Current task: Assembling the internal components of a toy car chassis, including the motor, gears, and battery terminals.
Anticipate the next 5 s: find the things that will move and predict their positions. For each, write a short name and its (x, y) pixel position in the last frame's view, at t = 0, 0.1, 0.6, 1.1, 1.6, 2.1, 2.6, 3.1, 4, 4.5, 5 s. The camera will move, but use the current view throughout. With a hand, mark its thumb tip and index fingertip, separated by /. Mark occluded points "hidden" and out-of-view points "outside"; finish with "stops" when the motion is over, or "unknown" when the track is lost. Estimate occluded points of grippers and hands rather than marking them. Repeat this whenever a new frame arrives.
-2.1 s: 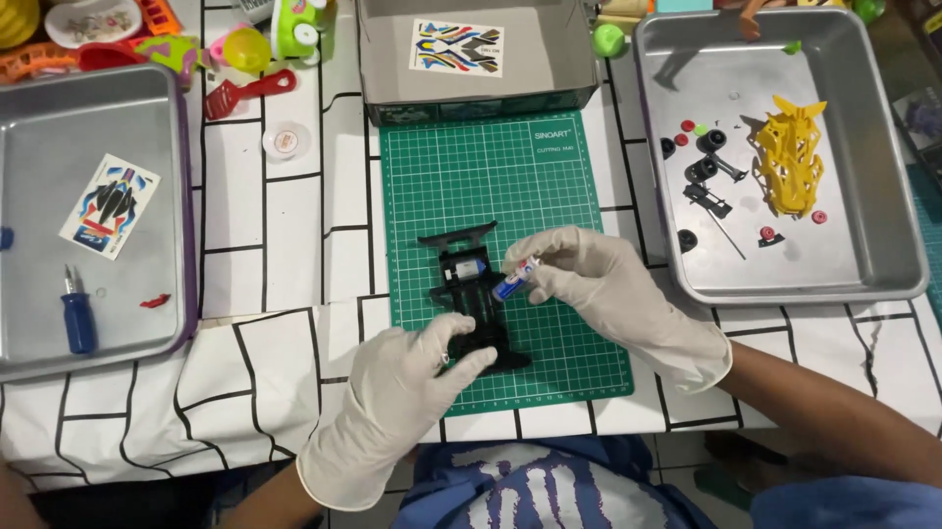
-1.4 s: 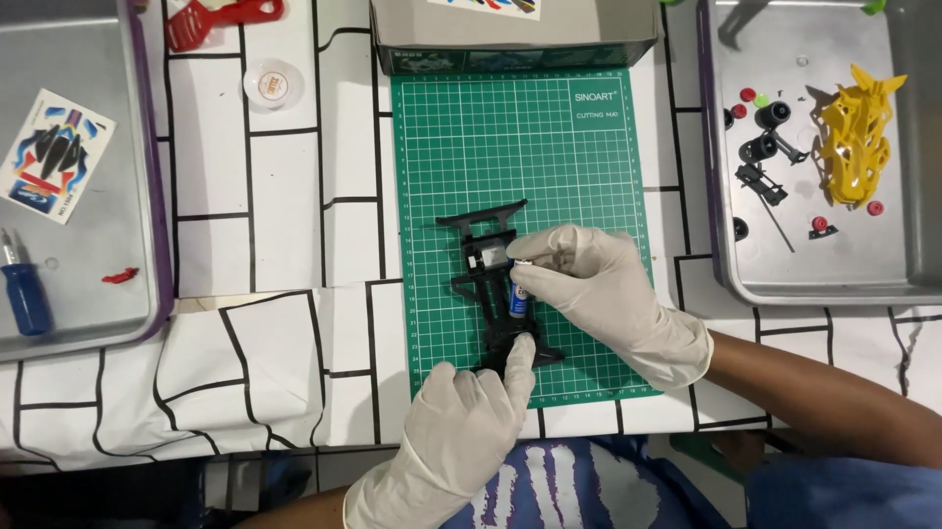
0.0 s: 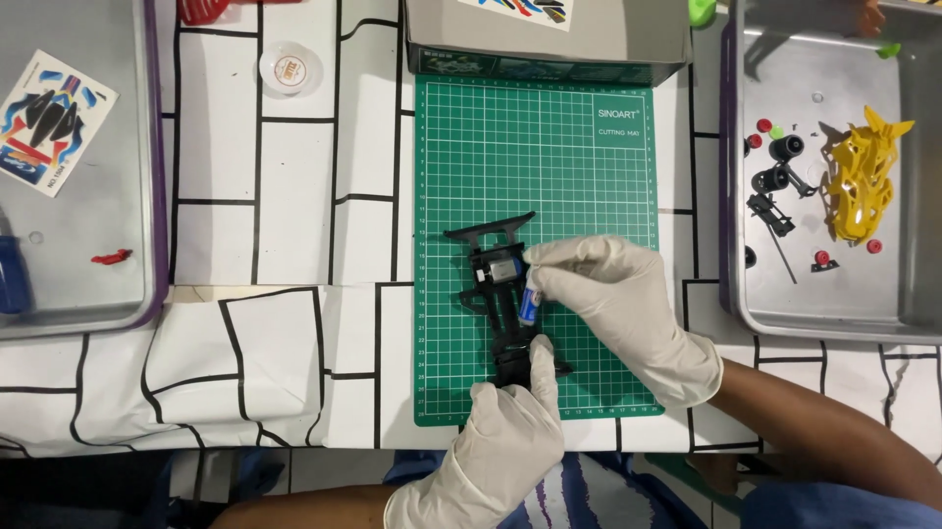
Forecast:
black toy car chassis: (505, 300) (504, 300) (503, 302) (506, 303) (503, 301) (510, 306) (525, 319) (530, 349) (512, 346) (490, 296) (485, 302)
blue and white AA battery: (530, 300) (521, 313) (516, 315) (516, 312) (515, 317) (523, 314) (534, 323) (529, 328) (521, 337) (487, 283) (473, 288)
blue and white AA battery: hidden hidden hidden hidden hidden hidden (468, 314) (516, 347) (618, 209) (666, 186) (659, 196)
left hand: (500, 392)/(541, 345) (500, 390)/(541, 345) (503, 383)/(541, 346) (506, 386)/(544, 352) (505, 385)/(542, 345) (573, 421)/(541, 353) (468, 333)/(461, 227) (522, 353)/(519, 233) (480, 420)/(421, 342) (459, 371)/(418, 277) (440, 315)/(425, 293)
right hand: (532, 276)/(535, 268) (519, 292)/(515, 281) (517, 309)/(511, 289) (511, 307)/(510, 292) (517, 303)/(514, 309) (576, 256)/(559, 233) (561, 285)/(556, 264) (535, 342)/(530, 319) (631, 211)/(652, 186) (690, 176)/(778, 112) (685, 159)/(703, 149)

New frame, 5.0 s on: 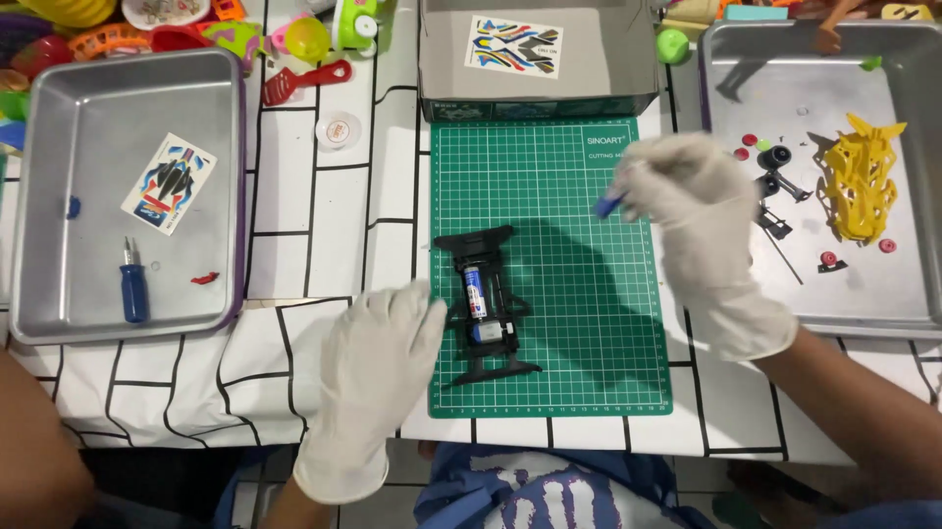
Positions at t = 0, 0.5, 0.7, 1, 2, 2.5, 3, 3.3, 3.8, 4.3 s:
black toy car chassis: (484, 304) (483, 304) (483, 304) (485, 302) (478, 259) (473, 272) stops
blue and white AA battery: (474, 292) (475, 294) (474, 294) (473, 288) (469, 254) (464, 264) (463, 266) stops
blue and white AA battery: (612, 198) (498, 272) (493, 281) (493, 283) (489, 262) (481, 257) (479, 259) stops
left hand: (444, 313)/(435, 299) (448, 270)/(448, 279) (444, 277)/(447, 282) (473, 297)/(457, 294) (485, 263)/(475, 231) (502, 276)/(470, 240) stops
right hand: (629, 166)/(640, 156) (491, 245)/(491, 235) (484, 261)/(487, 251) (488, 262)/(488, 250) (496, 255)/(493, 227) (493, 259)/(491, 226) (491, 260)/(474, 220) (488, 260)/(470, 224) (492, 264)/(467, 227) (487, 264)/(466, 236)

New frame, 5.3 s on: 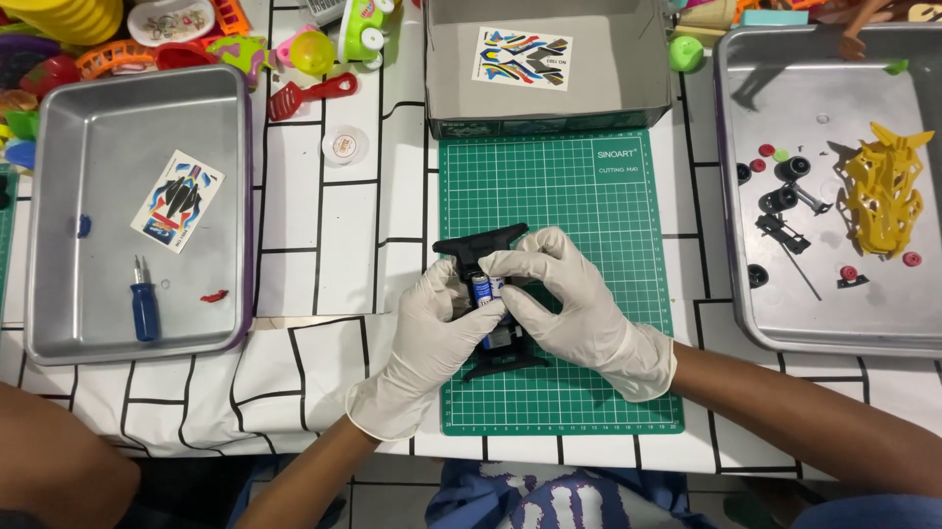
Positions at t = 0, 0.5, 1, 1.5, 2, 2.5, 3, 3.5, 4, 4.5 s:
black toy car chassis: (492, 301) (494, 303) (515, 259) (533, 229) (535, 232) (539, 236) (535, 228) (531, 237) stops
blue and white AA battery: (483, 295) (484, 294) (508, 244) (526, 212) (526, 215) (531, 221) (527, 215) (523, 220) stops
blue and white AA battery: (497, 289) (498, 288) (523, 241) (543, 208) (544, 209) (548, 214) (543, 210) (543, 215) (539, 222) (540, 228)
left hand: (519, 304)/(494, 266) (517, 306)/(491, 266) (542, 262)/(518, 221) (552, 226)/(537, 188) (546, 233)/(533, 193) (548, 236)/(523, 225) (549, 228)/(537, 214) (542, 241)/(531, 204) (549, 237)/(537, 200) (555, 235)/(539, 191)
right hand: (506, 280)/(486, 265) (506, 283)/(490, 265) (533, 239)/(521, 216) (549, 211)/(538, 181) (553, 210)/(540, 181) (556, 216)/(543, 197) (555, 216)/(541, 191) (554, 213)/(538, 183) (554, 218)/(535, 194) (556, 218)/(536, 193)

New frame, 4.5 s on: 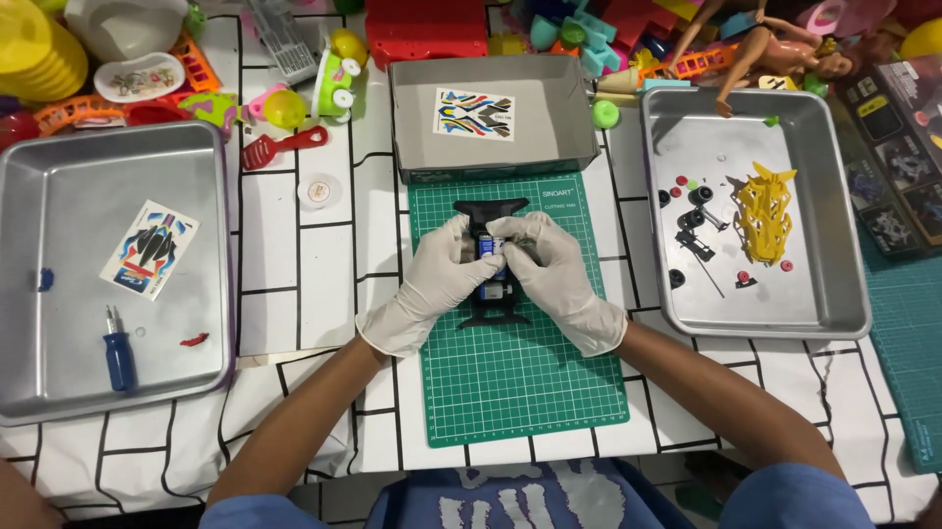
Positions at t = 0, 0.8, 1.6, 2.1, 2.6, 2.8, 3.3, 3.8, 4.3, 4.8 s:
black toy car chassis: (492, 263) (490, 260) (492, 262) (491, 267) (485, 269) (477, 270) (480, 293) (475, 288) (497, 263) (493, 261)
blue and white AA battery: (486, 250) (484, 258) (487, 261) (487, 262) hidden hidden hidden (417, 302) (153, 320) (157, 337)
blue and white AA battery: (499, 251) (495, 249) (500, 267) (502, 278) (496, 276) (499, 271) (512, 261) (434, 304) (171, 319) (176, 330)
left hand: (511, 256)/(496, 220) (480, 225)/(488, 214) (472, 222)/(478, 216) (483, 219)/(481, 211) (488, 229)/(482, 217) (490, 231)/(482, 219) (497, 233)/(490, 230) (426, 315)/(420, 281) (166, 328)/(144, 314) (179, 345)/(154, 331)
right hand: (512, 243)/(494, 223) (504, 251)/(492, 219) (493, 255)/(491, 239) (501, 255)/(492, 233) (505, 271)/(492, 248) (508, 277)/(491, 245) (514, 268)/(510, 220) (505, 292)/(499, 235) (532, 246)/(535, 205) (534, 248)/(535, 208)

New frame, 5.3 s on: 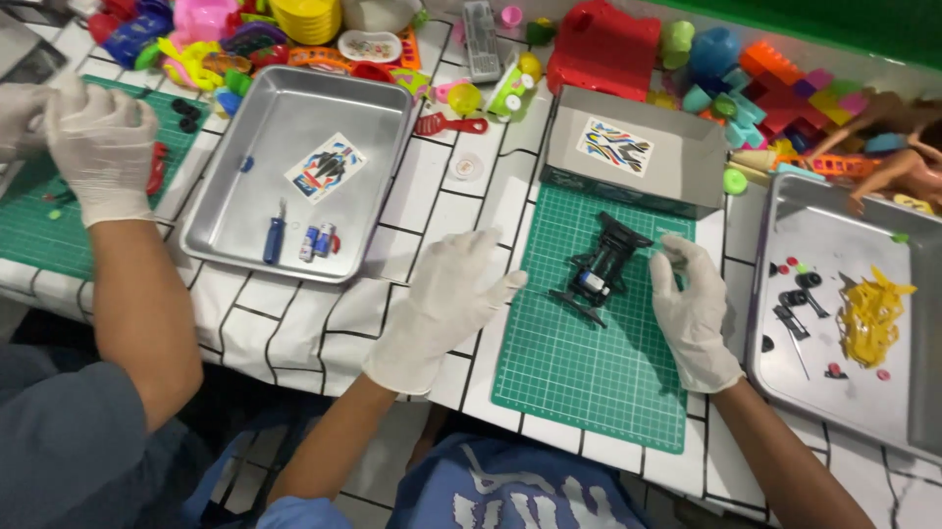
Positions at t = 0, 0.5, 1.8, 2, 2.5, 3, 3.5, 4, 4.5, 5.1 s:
black toy car chassis: (601, 269) (594, 268) (578, 262) (579, 261) (580, 262) (586, 265) (590, 275) stops
small black wheel: (792, 298) (792, 298) (792, 298) (792, 298) (792, 298) (792, 298) (792, 298) (792, 298) (859, 295) (820, 365)
black plastic bracket: (792, 323) (792, 323) (792, 323) (792, 323) (792, 323) (792, 323) (792, 323) (810, 338) stops
left hand: (521, 274)/(495, 231) (578, 253)/(559, 258) (576, 228)/(574, 223) (578, 229)/(575, 224) (578, 226)/(577, 225) (586, 232)/(579, 231) (587, 231)/(580, 238) (575, 222)/(574, 229) (567, 209)/(561, 222) (566, 207)/(562, 219)
right hand: (657, 259)/(666, 241) (633, 258)/(629, 242) (729, 279)/(730, 249) (815, 347)/(820, 339) (835, 369)/(838, 361) (849, 380)/(843, 363) (820, 346)/(824, 329) (828, 349)/(819, 334) (841, 308)/(857, 288) (805, 370)/(803, 365)

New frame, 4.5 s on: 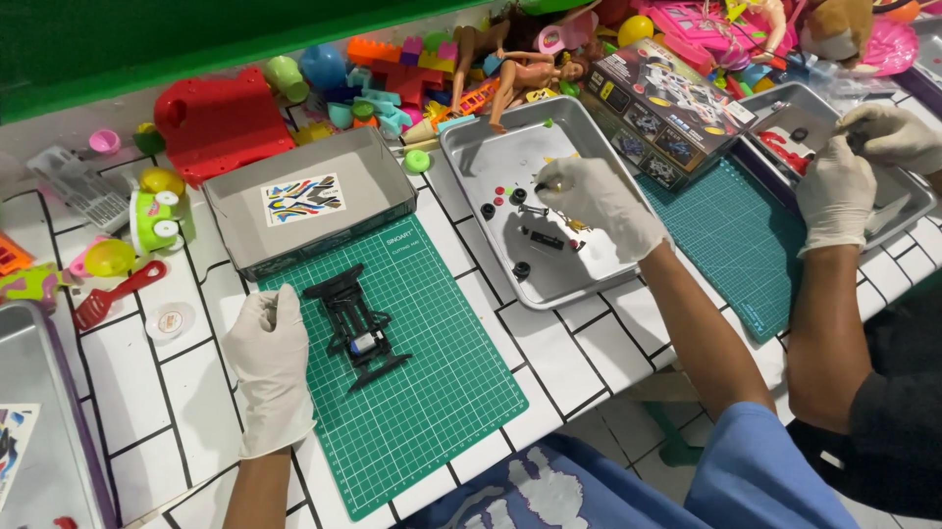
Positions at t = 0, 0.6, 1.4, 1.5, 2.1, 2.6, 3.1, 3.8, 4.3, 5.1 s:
small black wheel: (545, 187) (564, 251) (431, 283) (390, 303) (384, 290) (379, 279) (369, 281) (364, 293) (369, 296) (414, 262)
left hand: (284, 293)/(290, 307) (282, 292)/(288, 303) (374, 299)/(374, 295) (365, 301)/(367, 304) (324, 310)/(344, 291) (340, 313)/(356, 301) (344, 321)/(356, 311) (357, 330)/(361, 309) (361, 318)/(377, 334) (316, 355)/(382, 309)
right hand: (541, 206)/(539, 184) (556, 263)/(555, 259) (414, 303)/(403, 297) (372, 319)/(363, 313) (365, 281)/(360, 274) (372, 283)/(360, 268) (369, 283)/(363, 266) (360, 300)/(360, 282) (360, 308)/(364, 288) (406, 281)/(397, 248)

